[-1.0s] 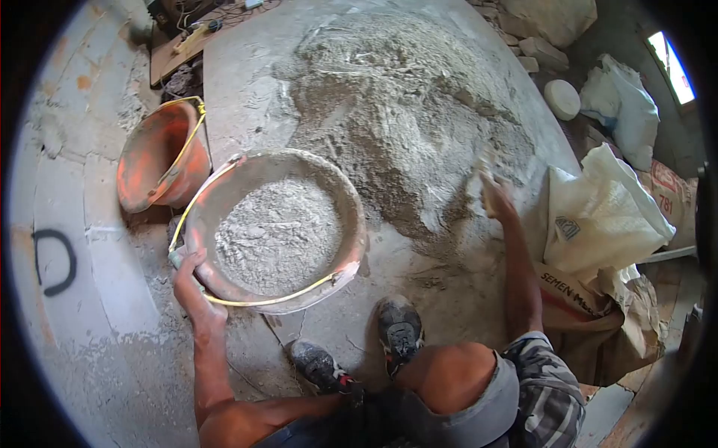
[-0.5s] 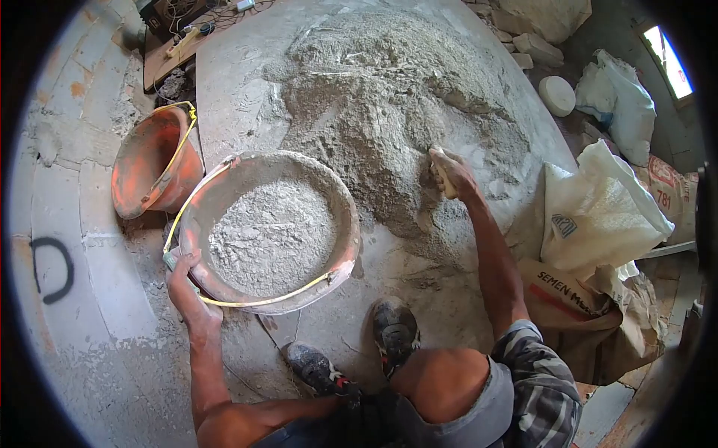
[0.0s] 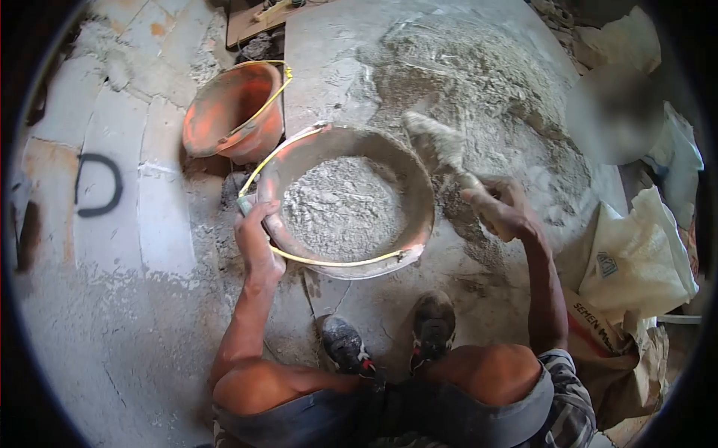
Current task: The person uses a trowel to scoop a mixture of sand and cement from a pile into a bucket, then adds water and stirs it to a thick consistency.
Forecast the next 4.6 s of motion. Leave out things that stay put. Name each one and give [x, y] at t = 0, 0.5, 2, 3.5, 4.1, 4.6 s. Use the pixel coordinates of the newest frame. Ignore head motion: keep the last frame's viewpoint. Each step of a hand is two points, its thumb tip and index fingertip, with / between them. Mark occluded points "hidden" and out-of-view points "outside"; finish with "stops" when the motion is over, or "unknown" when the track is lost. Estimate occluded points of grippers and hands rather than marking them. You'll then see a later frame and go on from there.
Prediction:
orange bucket with yellow handle, containing mortar: [343, 202] [338, 207] [347, 201] [345, 201] [332, 213] [320, 226]
mason's trowel: [448, 157] [468, 149] [384, 187] [480, 141] [348, 202] [541, 214]
left hand: [269, 204]/[267, 192] [257, 216]/[260, 204] [264, 206]/[268, 194] [264, 206]/[267, 193] [248, 227]/[252, 217] [235, 264]/[242, 251]
right hand: [469, 192]/[464, 186] [485, 207]/[484, 191] [420, 222]/[418, 209] [496, 165]/[493, 173] [410, 233]/[395, 214] [544, 213]/[541, 217]

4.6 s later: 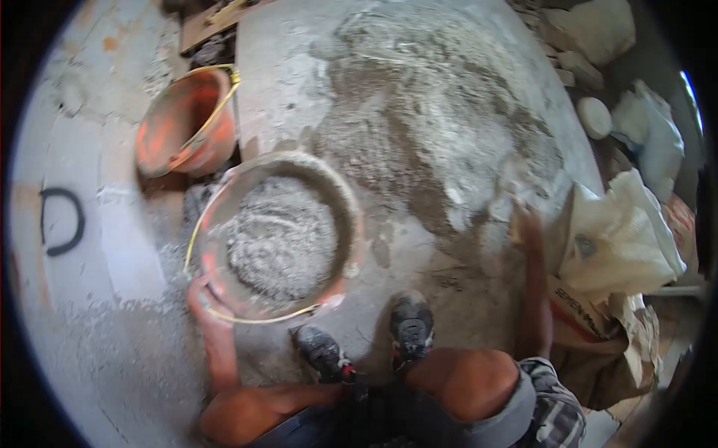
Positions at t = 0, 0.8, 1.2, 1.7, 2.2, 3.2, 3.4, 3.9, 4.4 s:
mason's trowel: [514, 202] [462, 160] [441, 138] [280, 224] [275, 268] [319, 203] [355, 185] [535, 215] [465, 169]
right hand: [517, 201]/[514, 204] [460, 142]/[459, 150] [461, 154]/[464, 167] [324, 253]/[319, 231] [342, 275]/[315, 255] [381, 245]/[363, 224] [403, 235]/[392, 212] [544, 190]/[540, 199] [462, 148]/[461, 153]

